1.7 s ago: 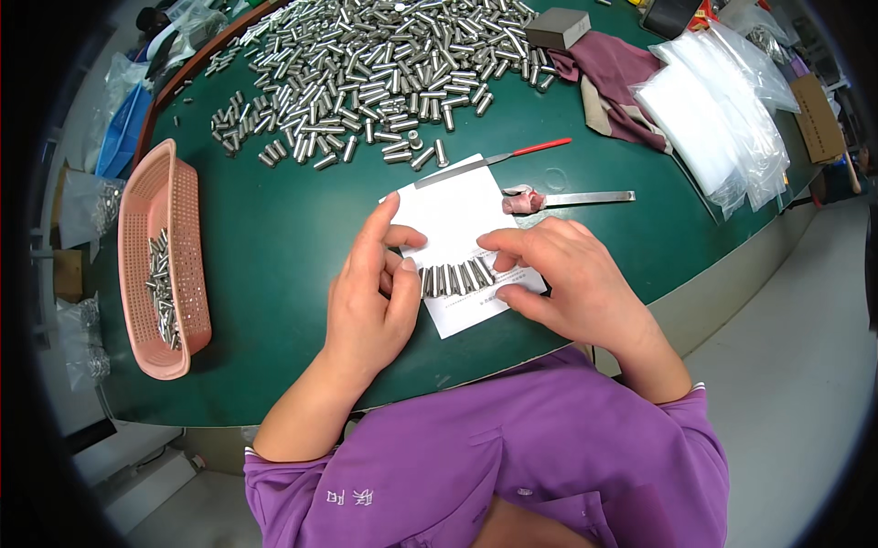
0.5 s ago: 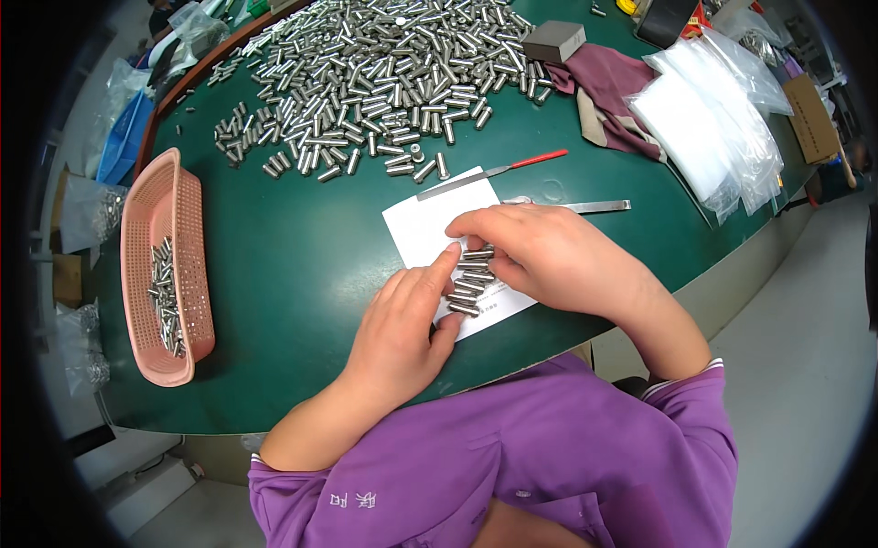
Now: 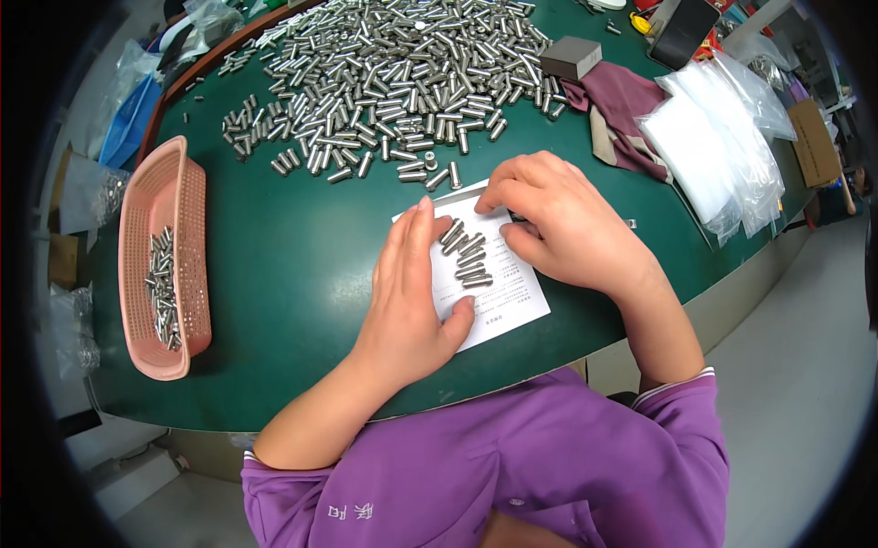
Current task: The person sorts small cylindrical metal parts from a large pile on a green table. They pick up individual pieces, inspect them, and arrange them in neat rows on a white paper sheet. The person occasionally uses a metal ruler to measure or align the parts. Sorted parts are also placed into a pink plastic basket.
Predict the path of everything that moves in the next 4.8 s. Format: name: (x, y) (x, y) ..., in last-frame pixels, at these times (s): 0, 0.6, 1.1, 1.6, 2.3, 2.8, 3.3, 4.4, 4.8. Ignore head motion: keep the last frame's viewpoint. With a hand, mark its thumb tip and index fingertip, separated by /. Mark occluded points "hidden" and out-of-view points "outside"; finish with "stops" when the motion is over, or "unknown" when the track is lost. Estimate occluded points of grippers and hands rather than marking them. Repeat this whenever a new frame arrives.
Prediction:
bunch of steel cylinders: (461, 242) (460, 243) (462, 246) (464, 249) (471, 260) (475, 268) (477, 272) (470, 261) (468, 258)
small bunch of steel cylinders: (475, 275) (474, 273) (476, 281) (477, 283) (479, 294) (480, 300) (481, 305) (477, 293) (477, 289)
left hand: (457, 299)/(425, 198) (440, 292)/(416, 195) (437, 292)/(419, 195) (434, 291)/(417, 197) (442, 296)/(429, 205) (448, 306)/(438, 211) (430, 284)/(413, 204) (438, 294)/(457, 253) (442, 296)/(453, 242)
right hand: (518, 224)/(491, 207) (505, 232)/(495, 226) (500, 233)/(482, 220) (500, 230)/(479, 221) (499, 242)/(484, 232) (500, 250)/(487, 239) (499, 254)/(486, 243) (495, 255)/(482, 228) (488, 257)/(477, 224)

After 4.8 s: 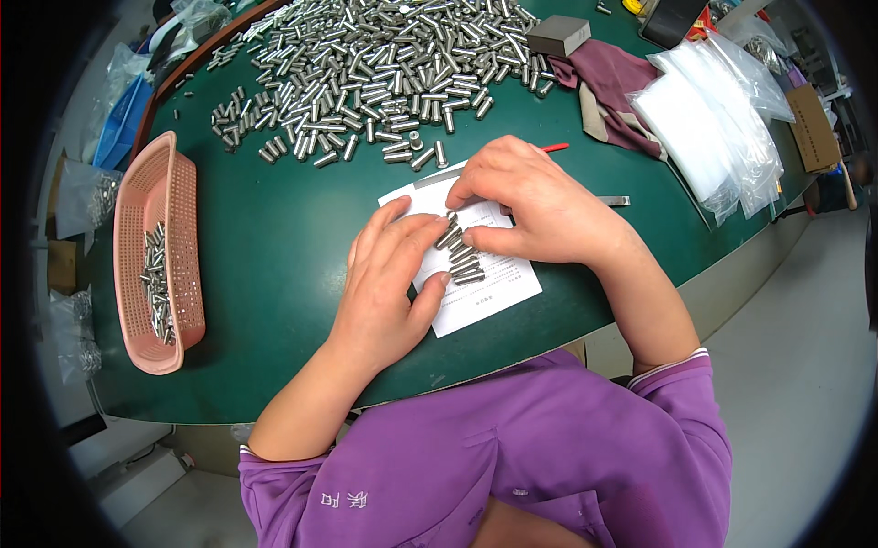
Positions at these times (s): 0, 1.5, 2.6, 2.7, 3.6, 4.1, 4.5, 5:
bunch of steel cylinders: (457, 238) (431, 217) (443, 227) (443, 226) (445, 226) (456, 248) (457, 241) (470, 240)
small bunch of steel cylinders: (466, 270) (453, 246) (461, 257) (461, 256) (461, 256) (469, 277) (453, 271) (451, 271)
left hand: (432, 278)/(441, 223) (427, 270)/(410, 198) (433, 277)/(420, 201) unknown
right hand: (477, 236)/(465, 203) (478, 232)/(461, 205) (481, 228)/(467, 210) (480, 228)/(462, 212) (478, 206)/(445, 195) (500, 236)/(456, 227) (489, 255)/(460, 223) (500, 249)/(476, 222)

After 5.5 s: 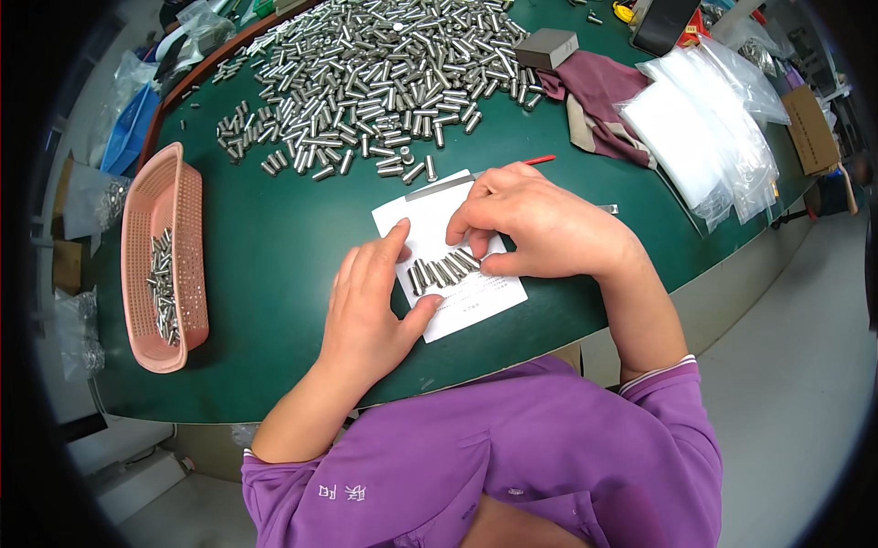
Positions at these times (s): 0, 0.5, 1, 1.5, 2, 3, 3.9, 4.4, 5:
bunch of steel cylinders: (458, 263) (455, 269) (456, 268) (459, 266) (464, 261) (456, 275) (463, 285) (445, 290) (492, 177)
left hand: (423, 298)/(407, 222) (425, 303)/(423, 249) (430, 297)/(425, 263) (436, 303)/(432, 260) (436, 301)/(427, 261) (445, 294)/(435, 272) (448, 307)/(445, 278) (432, 311)/(435, 271) (442, 300)/(441, 276)
right hand: (495, 262)/(467, 243) (476, 280)/(450, 256) (487, 273)/(460, 250) (499, 248)/(467, 237) (503, 246)/(466, 236) (474, 277)/(466, 255) (488, 293)/(469, 267) (468, 311)/(450, 286) (502, 148)/(473, 150)

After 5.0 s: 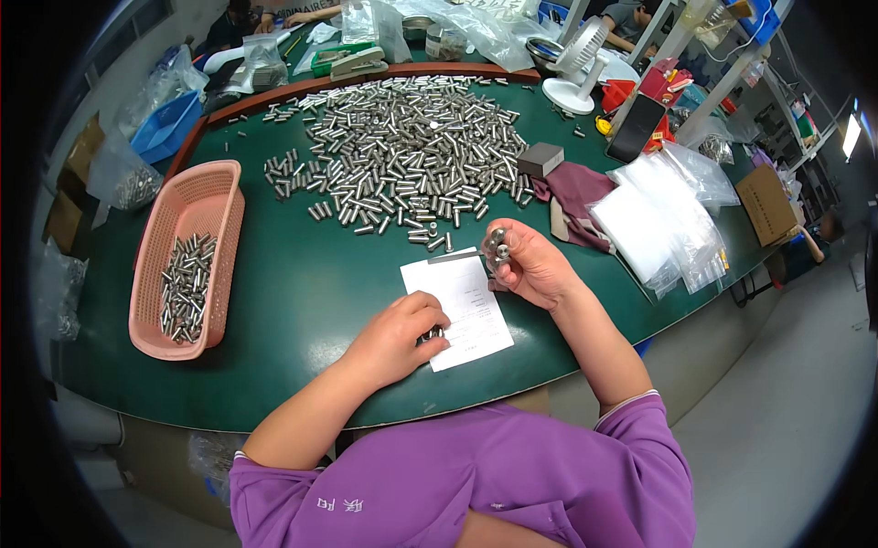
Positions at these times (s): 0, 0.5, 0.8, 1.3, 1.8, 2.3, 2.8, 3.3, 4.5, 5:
bunch of steel cylinders: (495, 252) (436, 231) (204, 258) hidden hidden hidden hidden hidden hidden hidden
small bunch of steel cylinders: (431, 334) hidden hidden hidden (442, 325) (450, 330) (451, 340) (497, 298) (309, 253) (175, 270)
left hand: (443, 348)/(444, 328) (455, 339)/(458, 322) (452, 336)/(459, 315) (447, 337)/(454, 316) (427, 332)/(432, 277) (442, 344)/(445, 277) (429, 348)/(442, 271) (404, 311)/(409, 248) (300, 231)/(316, 236) (190, 263)/(178, 247)
right hand: (506, 231)/(483, 232) (428, 207)/(411, 215) (210, 257)/(206, 247) (312, 229)/(304, 215) (460, 330)/(455, 312) (460, 339)/(464, 319) (463, 352)/(461, 327) (503, 301)/(492, 281) (495, 273)/(490, 255) (509, 246)/(507, 228)

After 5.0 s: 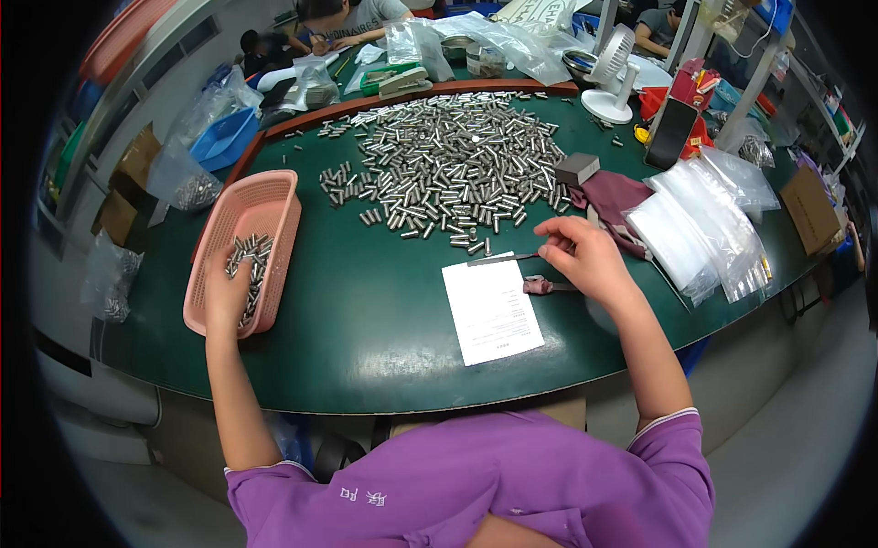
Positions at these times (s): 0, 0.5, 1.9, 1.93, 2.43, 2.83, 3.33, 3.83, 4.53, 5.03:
group of steel cylinders: hidden hidden (489, 317) (489, 317) (482, 320) (483, 317) (476, 313) (472, 304) (479, 308) (479, 308)
left hand: (248, 259)/(237, 245) (473, 244)/(470, 231) (485, 326)/(489, 311) (484, 325)/(487, 311) (468, 315)/(478, 307) (471, 326)/(475, 312) (481, 325)/(480, 304) (474, 310)/(472, 280) (441, 261)/(445, 254) (423, 276)/(429, 260)
right hand: (545, 250)/(544, 234) (509, 224)/(506, 218) (494, 256)/(492, 244) (494, 256)/(492, 243) (489, 251)/(482, 243) (498, 247)/(489, 241) (510, 303)/(498, 291) (497, 255)/(495, 248) (513, 230)/(515, 220) (516, 301)/(503, 294)

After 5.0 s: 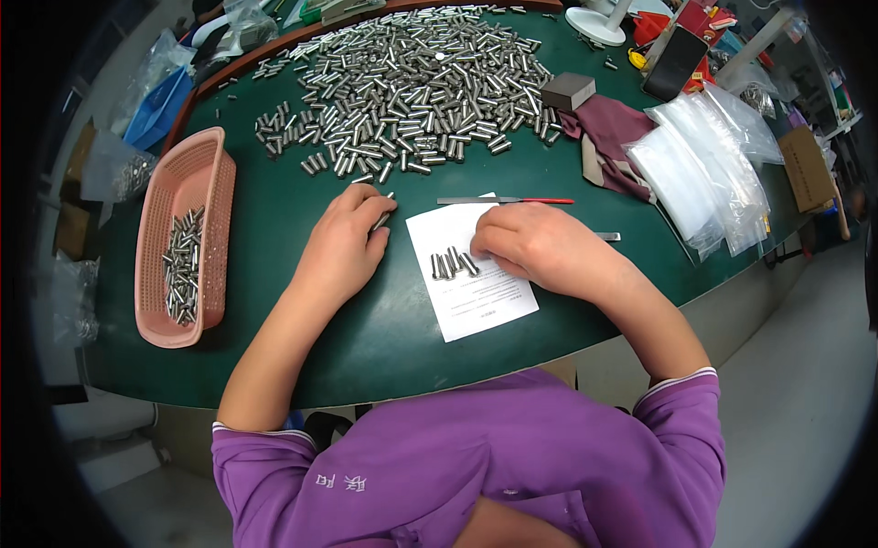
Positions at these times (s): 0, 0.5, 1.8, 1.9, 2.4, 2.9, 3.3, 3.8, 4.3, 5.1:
single steel cylinder: hidden hidden (441, 277) (441, 277) (446, 276) (446, 255) (439, 247) (444, 250) (441, 248) (438, 244)
red-handled metal file: (506, 200) (506, 200) (506, 200) (506, 200) (505, 198) (497, 192) (471, 227) (454, 239) (473, 224) (440, 246)
left hand: (383, 229)/(388, 208) (372, 242)/(372, 199) (447, 301)/(444, 246) (448, 303)/(440, 248) (458, 287)/(446, 259) (446, 275)/(431, 245) (446, 265)/(427, 236) (450, 268)/(430, 238) (448, 267)/(431, 234) (441, 262)/(428, 227)
right hand: (499, 255)/(483, 247) (400, 212)/(391, 207) (484, 277)/(472, 243) (491, 276)/(479, 240) (514, 229)/(508, 197) (510, 194)/(514, 189) (486, 225)/(490, 214) (468, 234)/(476, 213) (479, 223)/(493, 203) (452, 244)/(463, 223)

